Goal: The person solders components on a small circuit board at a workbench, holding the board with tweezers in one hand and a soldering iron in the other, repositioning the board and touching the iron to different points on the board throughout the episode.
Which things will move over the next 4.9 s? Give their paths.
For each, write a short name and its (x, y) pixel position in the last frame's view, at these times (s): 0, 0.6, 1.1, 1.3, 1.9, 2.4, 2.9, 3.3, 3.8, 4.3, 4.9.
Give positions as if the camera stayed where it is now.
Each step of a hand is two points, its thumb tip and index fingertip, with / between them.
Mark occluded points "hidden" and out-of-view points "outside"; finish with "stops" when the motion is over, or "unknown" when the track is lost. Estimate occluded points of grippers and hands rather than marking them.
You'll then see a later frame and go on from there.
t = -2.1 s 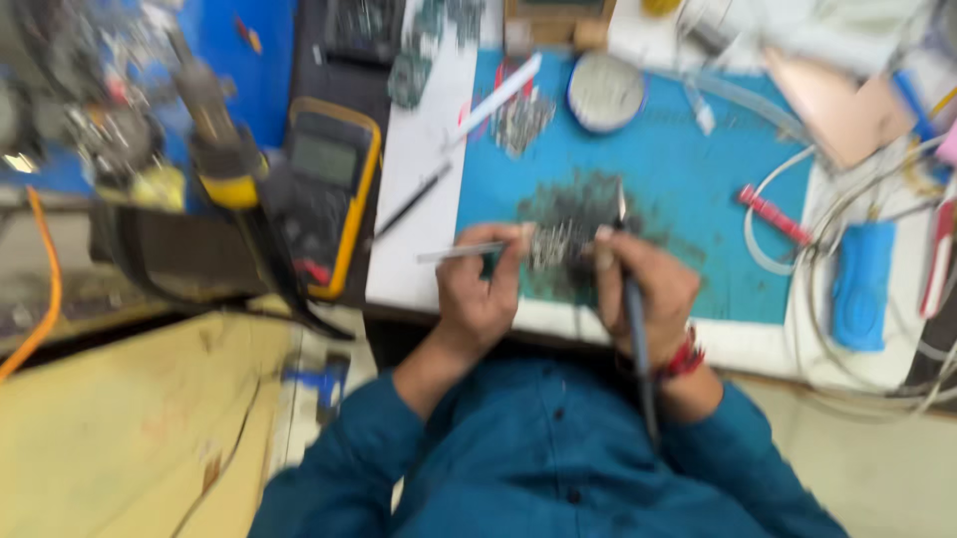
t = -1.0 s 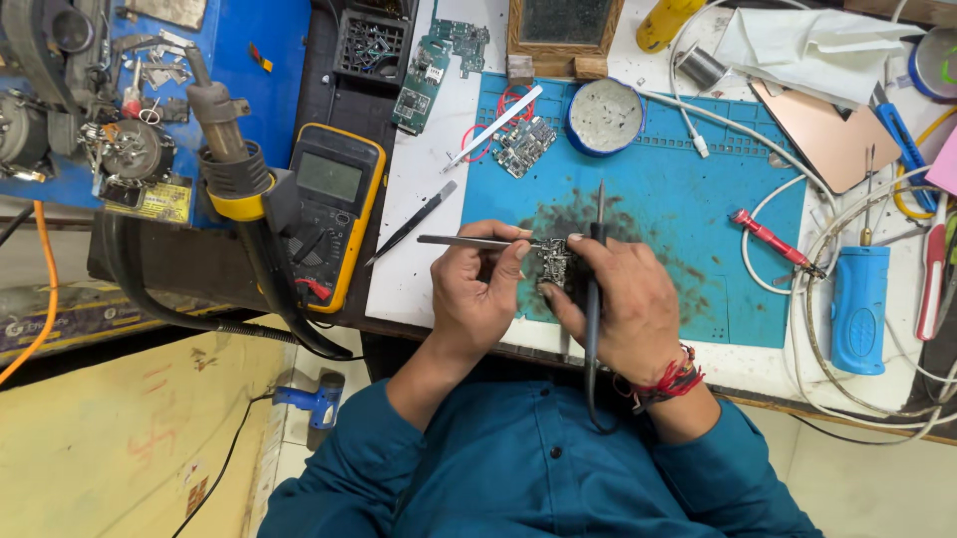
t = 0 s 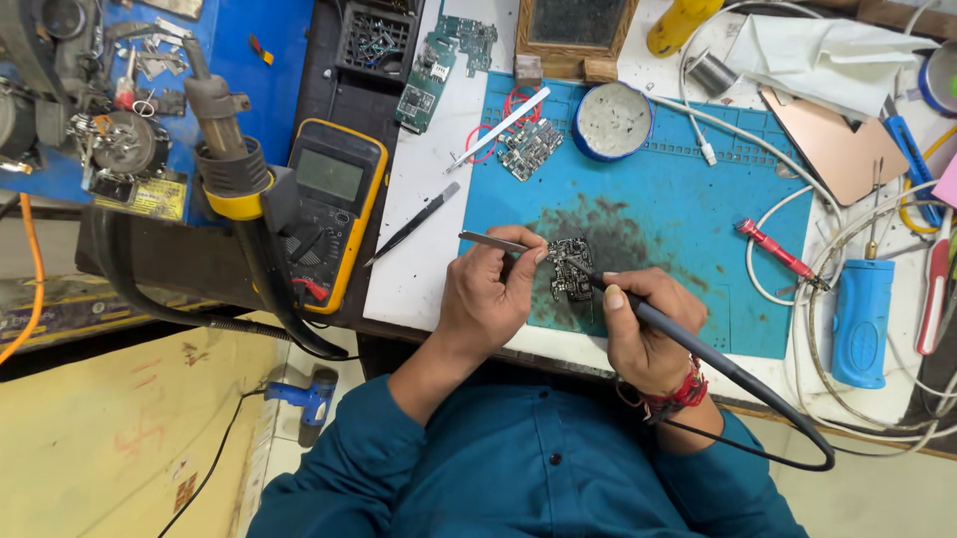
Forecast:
small black circuit board: (570, 269) (571, 263) (575, 253) (573, 255) (574, 253) (572, 245) (571, 242) (567, 241) (557, 234) (547, 228) (551, 228)
silver metal tweezers: (499, 244) (502, 238) (506, 229) (506, 232) (504, 233) (501, 225) (500, 222) (495, 220) (482, 215) (478, 212) (496, 214)
gray soldering iron: (673, 330) (672, 324) (678, 314) (675, 316) (673, 317) (670, 309) (667, 306) (661, 305) (614, 286) (587, 267) (616, 286)
left hand: (539, 247)/(532, 243) (541, 240)/(536, 234) (546, 232)/(539, 226) (547, 236)/(540, 229) (546, 236)/(539, 229) (545, 228)/(537, 224) (543, 224)/(535, 220) (539, 224)/(532, 218) (530, 218)/(521, 212) (525, 216)/(516, 210) (536, 220)/(529, 213)
right hand: (612, 284)/(614, 280) (609, 279)/(611, 274) (614, 269)/(616, 267) (614, 272)/(614, 271) (607, 273)/(610, 272) (604, 265)/(609, 264) (603, 261)/(607, 261) (597, 261)/(602, 261) (584, 236)/(584, 214) (534, 256)/(574, 199) (580, 231)/(606, 214)

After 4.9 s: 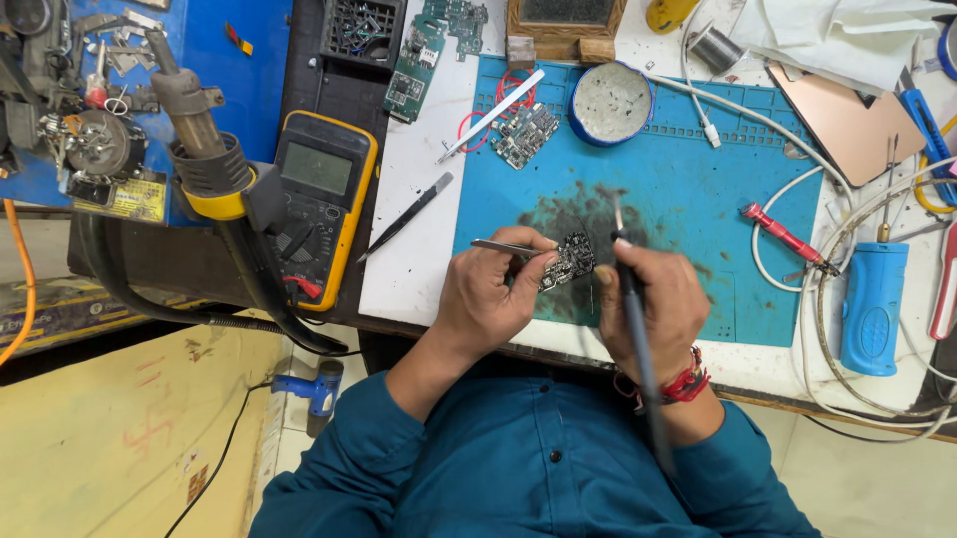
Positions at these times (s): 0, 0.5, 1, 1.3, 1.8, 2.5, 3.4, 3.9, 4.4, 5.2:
small black circuit board: (567, 262) (564, 259) (563, 259) (563, 259) (562, 259) (563, 256) (558, 249) stops
silver metal tweezers: (510, 248) (506, 246) (505, 245) (505, 245) (504, 244) (504, 241) (500, 234) stops
gray soldering iron: (636, 321) (668, 330) (666, 330) (666, 330) (665, 330) (666, 327) (665, 318) (664, 317) (660, 314) (658, 311)
left hand: (551, 254)/(543, 247) (547, 250)/(540, 243) (547, 250)/(540, 246) (547, 251)/(540, 244) (546, 250)/(536, 243) (546, 244)/(539, 237) (544, 240)/(536, 233) (541, 238)/(534, 232) (540, 236)/(532, 229) (539, 233)/(532, 223)
right hand: (597, 264)/(623, 247) (600, 275)/(606, 275) (600, 274)/(606, 273) (600, 275)/(606, 274) (598, 273)/(604, 275) (598, 269)/(604, 270) (600, 261)/(605, 265) (600, 261)/(603, 265) (599, 258)/(602, 262) (593, 255)/(599, 257)

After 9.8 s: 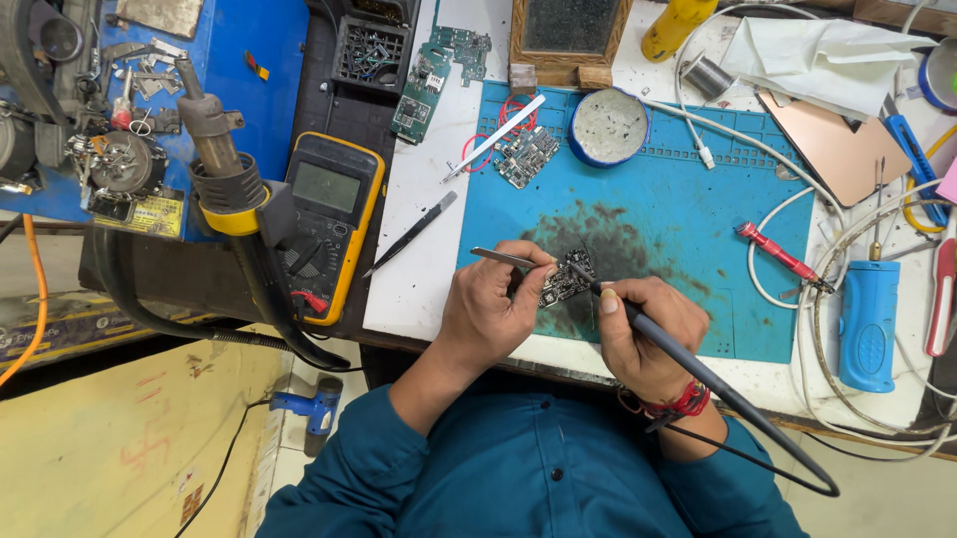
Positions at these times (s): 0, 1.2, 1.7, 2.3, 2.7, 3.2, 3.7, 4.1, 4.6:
silver metal tweezers: (510, 260) (509, 259) (511, 263) (510, 264) (511, 267) (514, 267) (513, 270) (512, 278) (475, 280)
gray soldering iron: (668, 345) (670, 342) (671, 346) (673, 348) (675, 350) (673, 349) (670, 351) (646, 345) (601, 331)
left hand: (552, 266)/(545, 260) (552, 264)/(545, 257) (553, 268)/(546, 261) (553, 269)/(545, 262) (555, 272)/(547, 265) (554, 273)/(547, 266) (555, 277)/(548, 268) (556, 284)/(547, 275) (533, 279)/(523, 270)
right hand: (609, 289)/(612, 293) (606, 282)/(609, 288) (607, 288)/(611, 289) (610, 291)/(613, 293) (611, 291)/(615, 293) (611, 293)/(614, 290) (606, 293)/(612, 288) (602, 287)/(608, 278) (567, 321)/(590, 270)

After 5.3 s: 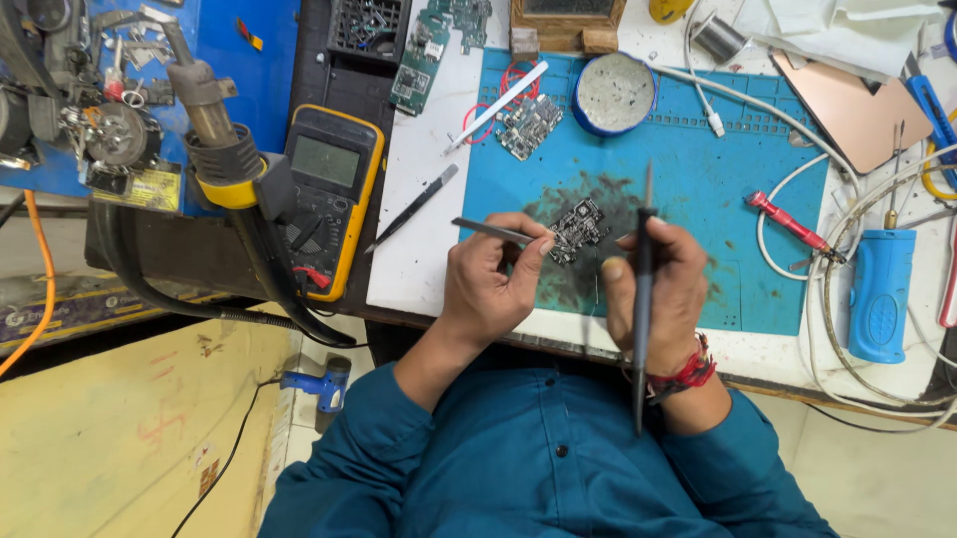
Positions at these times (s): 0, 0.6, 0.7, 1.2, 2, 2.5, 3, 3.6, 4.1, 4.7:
gray soldering iron: (643, 293) (693, 333) stops
right hand: (612, 261)/(654, 227) (619, 283)/(621, 286) (617, 283)/(622, 286) (618, 282)/(623, 288) (616, 283)/(618, 286) (613, 284)/(614, 284) (611, 285)/(613, 286) (612, 286)/(615, 287) stops

